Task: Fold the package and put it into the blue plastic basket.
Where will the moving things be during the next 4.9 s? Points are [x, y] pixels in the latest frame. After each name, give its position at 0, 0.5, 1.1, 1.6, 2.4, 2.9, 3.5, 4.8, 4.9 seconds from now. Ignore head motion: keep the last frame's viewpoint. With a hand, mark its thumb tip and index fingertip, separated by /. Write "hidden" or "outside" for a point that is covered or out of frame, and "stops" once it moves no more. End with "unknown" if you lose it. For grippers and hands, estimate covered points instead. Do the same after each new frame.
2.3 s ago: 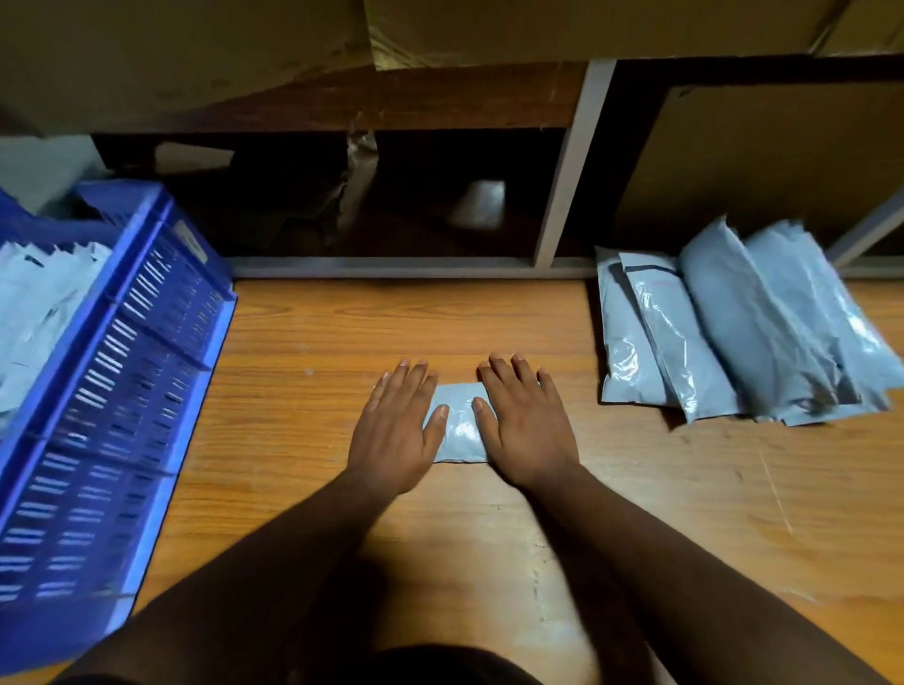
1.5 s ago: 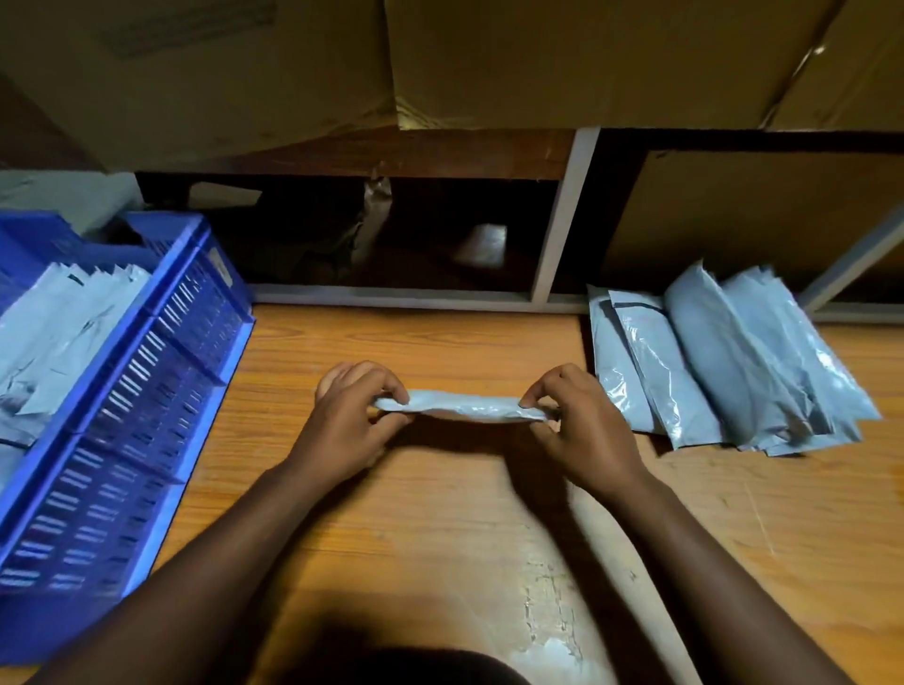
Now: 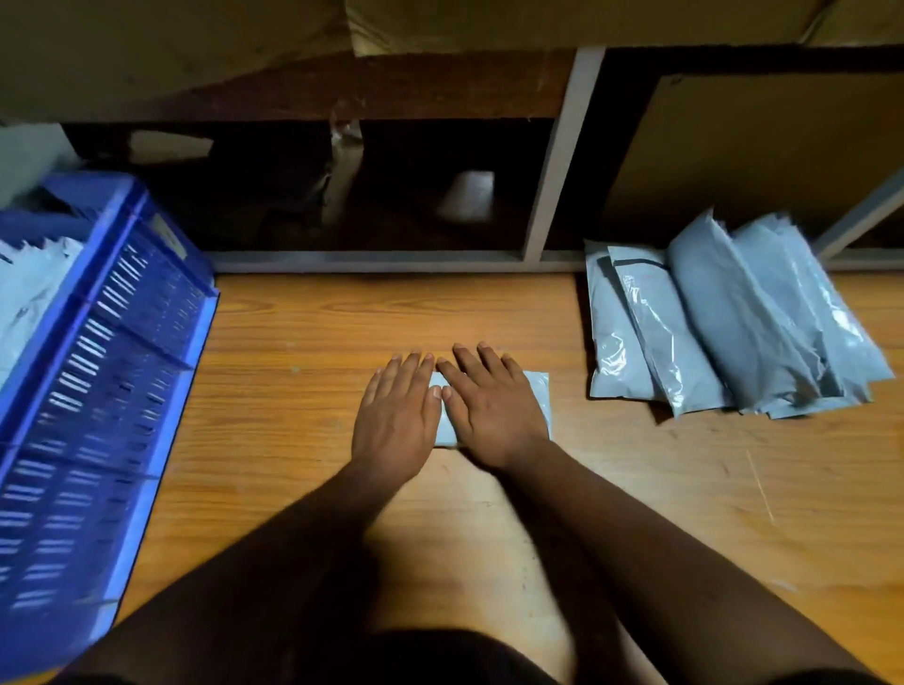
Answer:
grey plastic mailer package: [455, 410] [466, 414] [464, 418] [461, 421] [466, 420] [461, 421] [439, 452] outside outside
left hand: [435, 388]/[426, 359] [457, 389]/[444, 359] [438, 397]/[428, 360] [439, 394]/[424, 352] [444, 399]/[438, 368] [445, 396]/[430, 356] [426, 432]/[418, 412] outside outside
right hand: [449, 390]/[446, 368] [476, 388]/[476, 364] [490, 399]/[495, 363] [496, 395]/[490, 362] [461, 397]/[456, 370] [487, 393]/[486, 361] [493, 428]/[498, 404] outside outside

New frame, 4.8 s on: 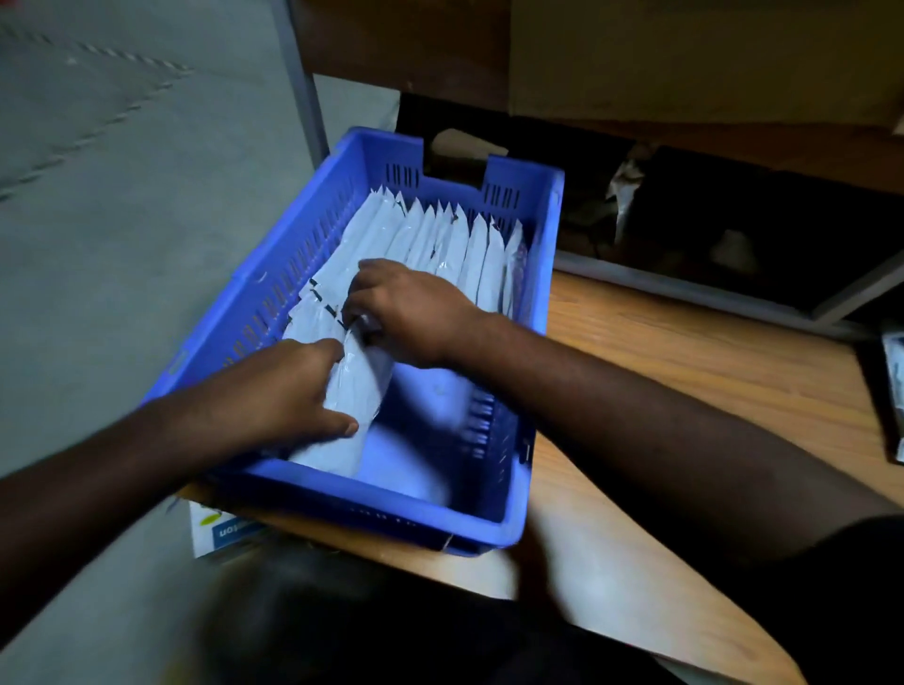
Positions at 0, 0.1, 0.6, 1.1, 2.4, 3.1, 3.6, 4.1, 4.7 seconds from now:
grey plastic mailer package: [353, 395] [348, 393] [343, 387] [333, 398] [439, 384] hidden hidden hidden hidden
grey plastic mailer package: [896, 395] [896, 395] [896, 395] [896, 395] [896, 395] [894, 402] [837, 380] [727, 419] [709, 438]
left hand: [358, 424]/[341, 360] [349, 425]/[330, 360] [324, 426]/[315, 367] [324, 444]/[340, 313] [660, 322]/[665, 288] outside [849, 441]/[878, 396] [787, 438]/[766, 418] [784, 413]/[740, 387]
right hand: [371, 335]/[362, 329] [367, 337]/[356, 328] [358, 299]/[381, 284] [354, 371]/[355, 376] [724, 322]/[707, 306] outside outside/[899, 436] [848, 476]/[824, 455] [789, 422]/[783, 420]

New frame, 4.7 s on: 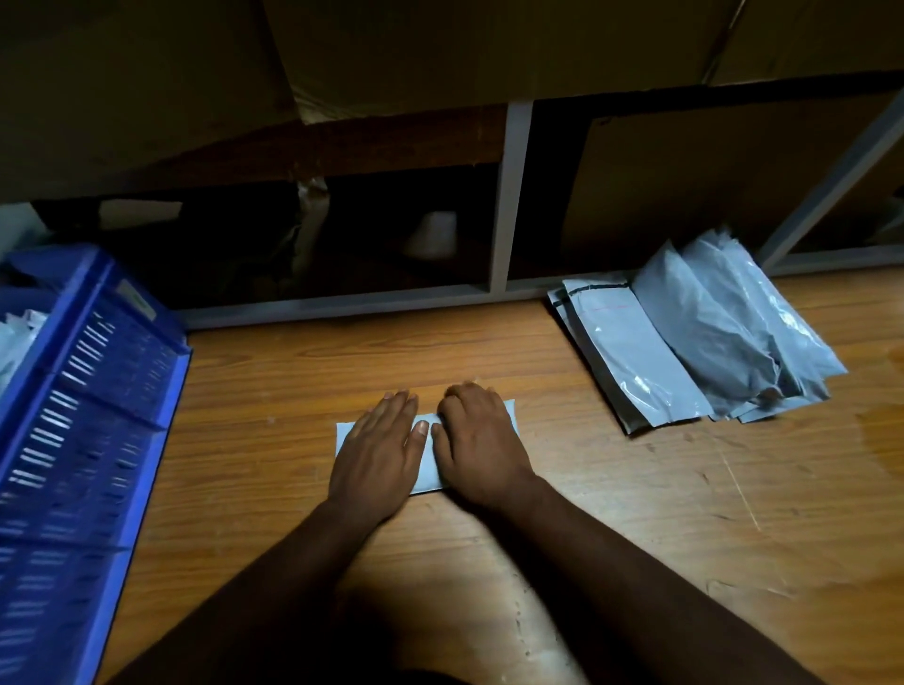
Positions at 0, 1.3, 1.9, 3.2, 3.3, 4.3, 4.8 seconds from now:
left hand: [419, 424]/[411, 397] [401, 420]/[393, 395] [393, 427]/[388, 398] [402, 430]/[389, 398] [403, 428]/[390, 396] [391, 453]/[395, 432] [416, 425]/[414, 400]
right hand: [440, 426]/[448, 420] [416, 425]/[417, 405] [444, 422]/[446, 396] [445, 421]/[454, 383] [452, 419]/[460, 383] [476, 451]/[478, 428] [433, 429]/[432, 400]

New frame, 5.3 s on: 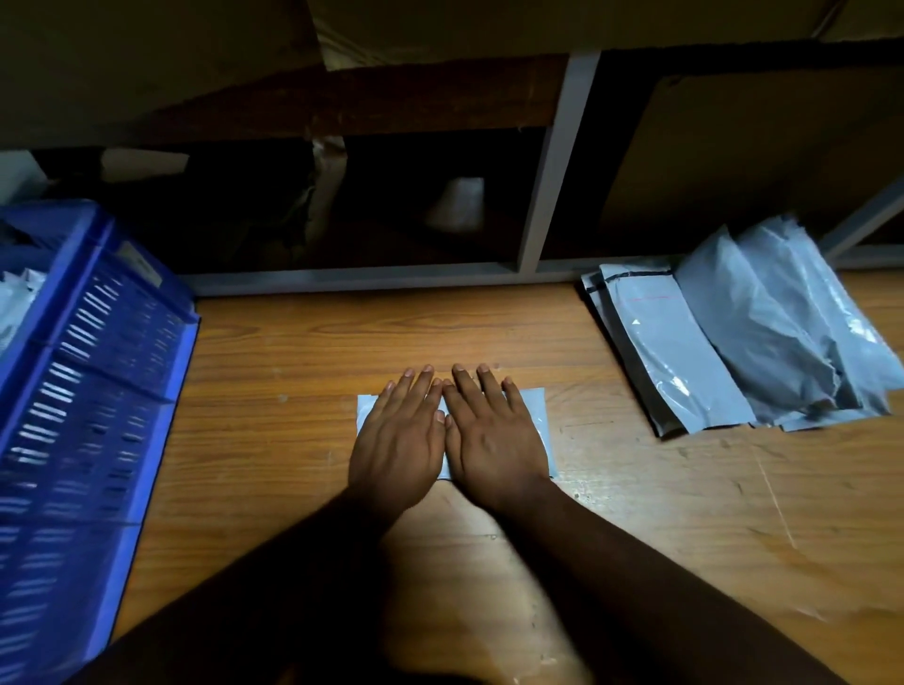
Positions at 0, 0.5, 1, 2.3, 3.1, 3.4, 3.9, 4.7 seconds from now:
grey plastic mailer package: [453, 435] [457, 437] [452, 437] [463, 460] outside outside outside outside
left hand: [436, 412]/[434, 386] [444, 410]/[432, 373] [446, 396]/[444, 376] [439, 447]/[425, 414] outside outside outside outside
right hand: [451, 419]/[450, 390] [481, 404]/[486, 368] [459, 406]/[455, 373] [512, 444]/[518, 405] outside/[11, 388] outside outside outside

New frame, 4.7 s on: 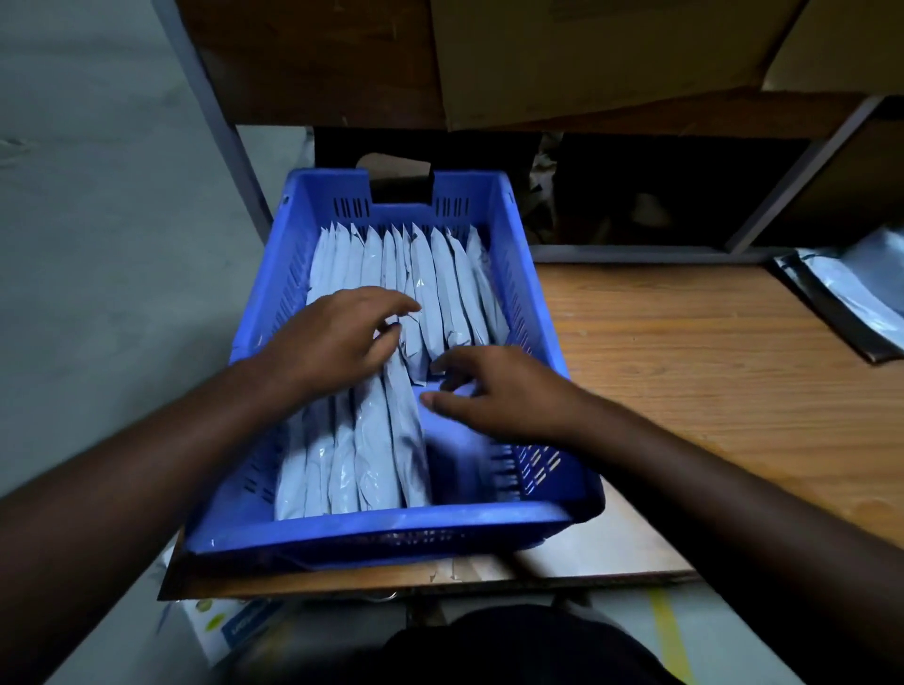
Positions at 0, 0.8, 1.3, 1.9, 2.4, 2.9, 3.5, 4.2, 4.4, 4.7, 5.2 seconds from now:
grey plastic mailer package: [859, 297] [859, 297] [853, 292] [704, 347] [675, 365] stops
left hand: [393, 327]/[415, 306] [804, 311]/[806, 298] [854, 316]/[853, 302] [679, 367]/[702, 341] [716, 338]/[673, 326] [689, 344]/[661, 326] [709, 336]/[666, 318] [698, 328]/[656, 312] [686, 345]/[657, 328] [693, 345]/[652, 320] [654, 346]/[635, 326]
right hand: [424, 397]/[437, 376] [855, 324]/[849, 319] [889, 327]/[896, 335] [778, 361]/[773, 343] [703, 346]/[684, 326] [694, 347]/[679, 323] [701, 341]/[679, 318] [706, 336]/[690, 315] [693, 346]/[682, 321] [698, 348]/[688, 321] [727, 349]/[716, 333]

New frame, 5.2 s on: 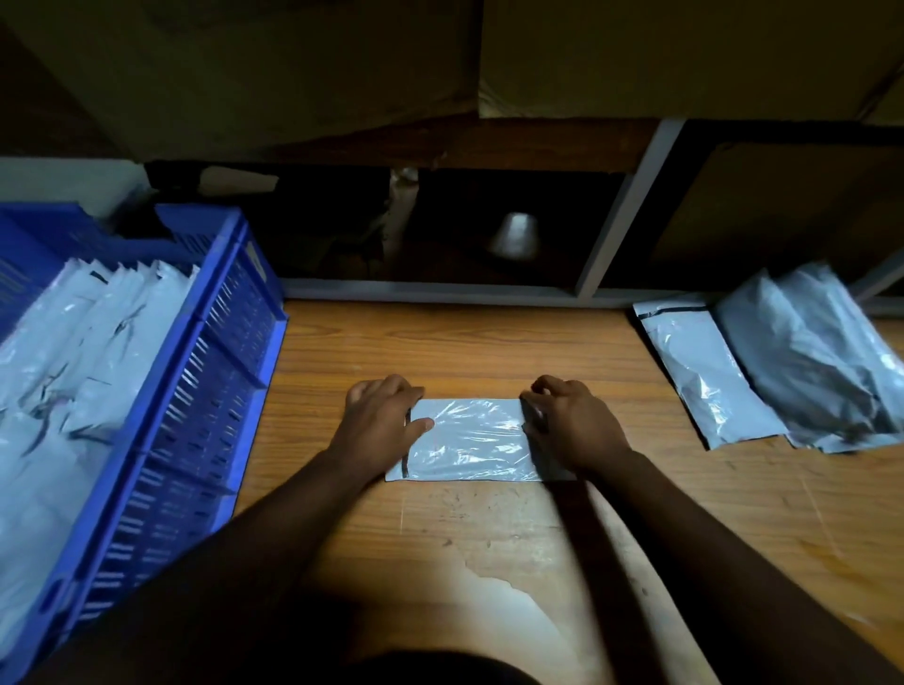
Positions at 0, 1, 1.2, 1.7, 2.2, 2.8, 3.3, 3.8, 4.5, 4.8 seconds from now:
grey plastic mailer package: [477, 439] [476, 433] [483, 432] [482, 430] [490, 423] [484, 425] [481, 424] [476, 429] [452, 468] [264, 379]
left hand: [431, 419]/[423, 390] [443, 442]/[444, 419] [458, 421]/[459, 382] [452, 424]/[452, 388] [474, 408]/[465, 375] [472, 416]/[454, 377] [468, 404]/[461, 369] [447, 419]/[425, 374] [407, 432]/[412, 414] [172, 442]/[182, 394]
right hand: [527, 425]/[526, 402] [518, 433]/[513, 410] [466, 419]/[473, 381] [467, 420]/[471, 383] [489, 414]/[492, 379] [507, 409]/[514, 370] [489, 405]/[488, 379] [513, 412]/[525, 373] [511, 445]/[504, 433] [380, 324]/[368, 310]

